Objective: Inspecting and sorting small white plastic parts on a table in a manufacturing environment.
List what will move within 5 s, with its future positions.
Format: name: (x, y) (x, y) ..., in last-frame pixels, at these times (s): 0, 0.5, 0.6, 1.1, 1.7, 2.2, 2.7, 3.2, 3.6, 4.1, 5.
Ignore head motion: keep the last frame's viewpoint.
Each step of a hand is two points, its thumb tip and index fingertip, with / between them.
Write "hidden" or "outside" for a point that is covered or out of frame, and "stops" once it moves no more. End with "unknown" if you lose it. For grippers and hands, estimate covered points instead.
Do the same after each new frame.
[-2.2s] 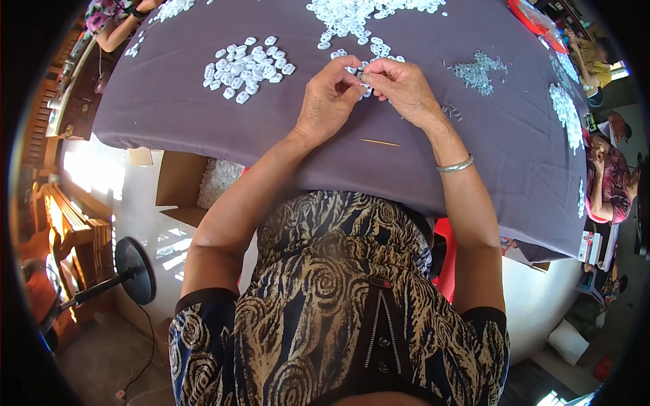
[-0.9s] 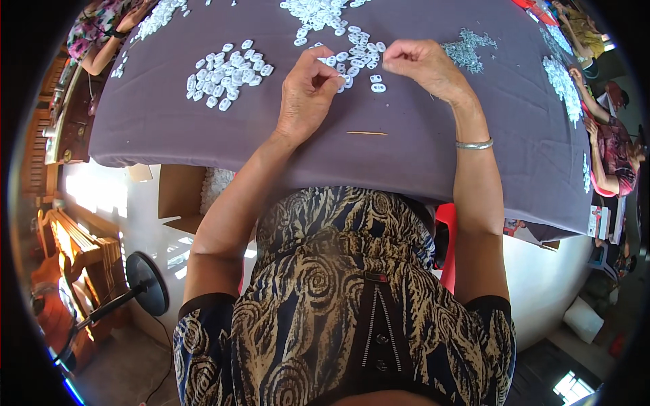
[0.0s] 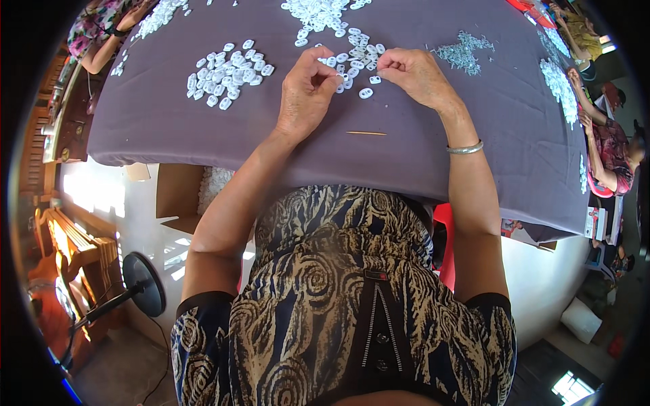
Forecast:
white oval plastic part: (366, 93) (360, 98) (361, 99) (357, 62) (349, 67) (344, 70) (342, 75) (342, 78) (346, 74) (347, 80) hidden
right hand: (383, 73)/(385, 71) (368, 95)/(367, 89) (367, 99)/(368, 92) (363, 64)/(363, 61) (359, 64)/(356, 64) (356, 66)/(353, 65) (353, 73)/(347, 69) (353, 76)/(347, 73) (354, 90)/(349, 73) (351, 91)/(348, 74) (340, 107)/(348, 88)

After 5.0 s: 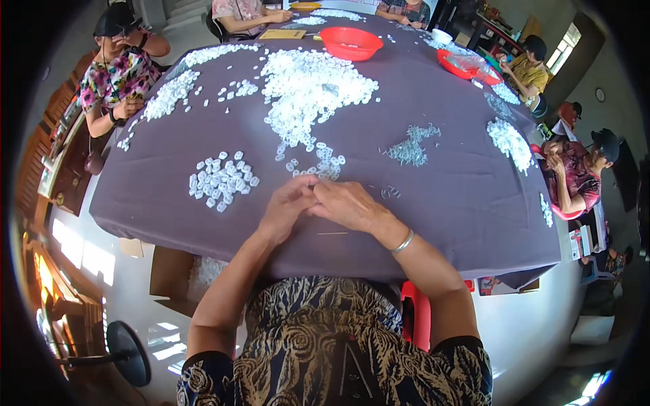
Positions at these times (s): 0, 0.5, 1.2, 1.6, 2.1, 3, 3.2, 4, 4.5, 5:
white oval plastic part: hidden hidden (299, 167) (312, 175) (312, 178) (312, 176) (312, 176) hidden hidden hidden
left hand: (315, 195)/(320, 181) (315, 189)/(319, 174) (290, 164)/(294, 161) (305, 174)/(309, 170) (306, 174)/(311, 172) (305, 174)/(309, 170) (305, 173)/(308, 169) (219, 152)/(216, 141) (303, 180)/(300, 169) (304, 185)/(304, 176)
right hand: (313, 208)/(319, 192) (309, 201)/(322, 190) (330, 165)/(330, 165) (316, 175)/(313, 177) (318, 174)/(315, 179) (319, 178)/(315, 177) (319, 178)/(315, 177) (351, 156)/(352, 159) (342, 182)/(347, 178) (342, 172)/(341, 171)

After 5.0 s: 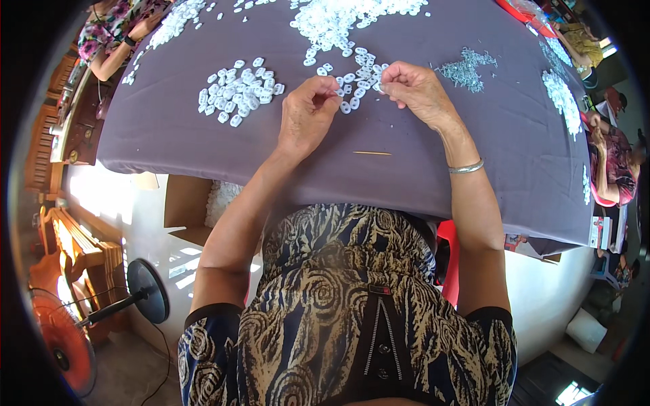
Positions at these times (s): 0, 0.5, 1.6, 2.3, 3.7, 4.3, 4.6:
left hand: (336, 98)/(336, 87) (335, 98)/(336, 88) (337, 97)/(339, 89) (366, 108)/(363, 101) (359, 110)/(357, 103) stops
right hand: (384, 87)/(383, 85) (389, 87)/(390, 85) (395, 121)/(399, 118) (264, 91)/(267, 89) (386, 148)/(393, 138) (368, 142)/(380, 135) (383, 118)/(391, 113)

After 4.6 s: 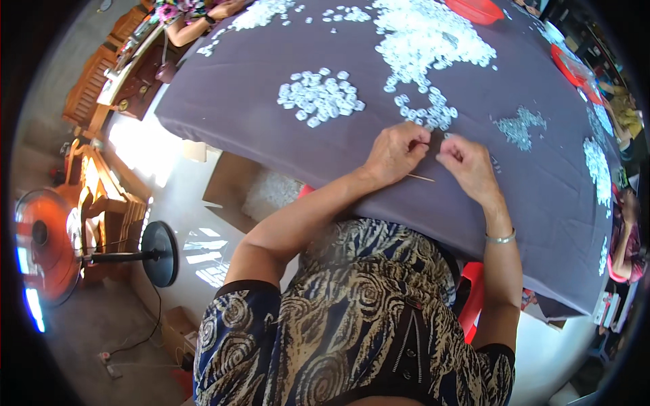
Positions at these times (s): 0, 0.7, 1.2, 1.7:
right hand: (440, 156)/(448, 153) (422, 111)/(422, 101) (414, 108)/(415, 101) (439, 108)/(440, 106)

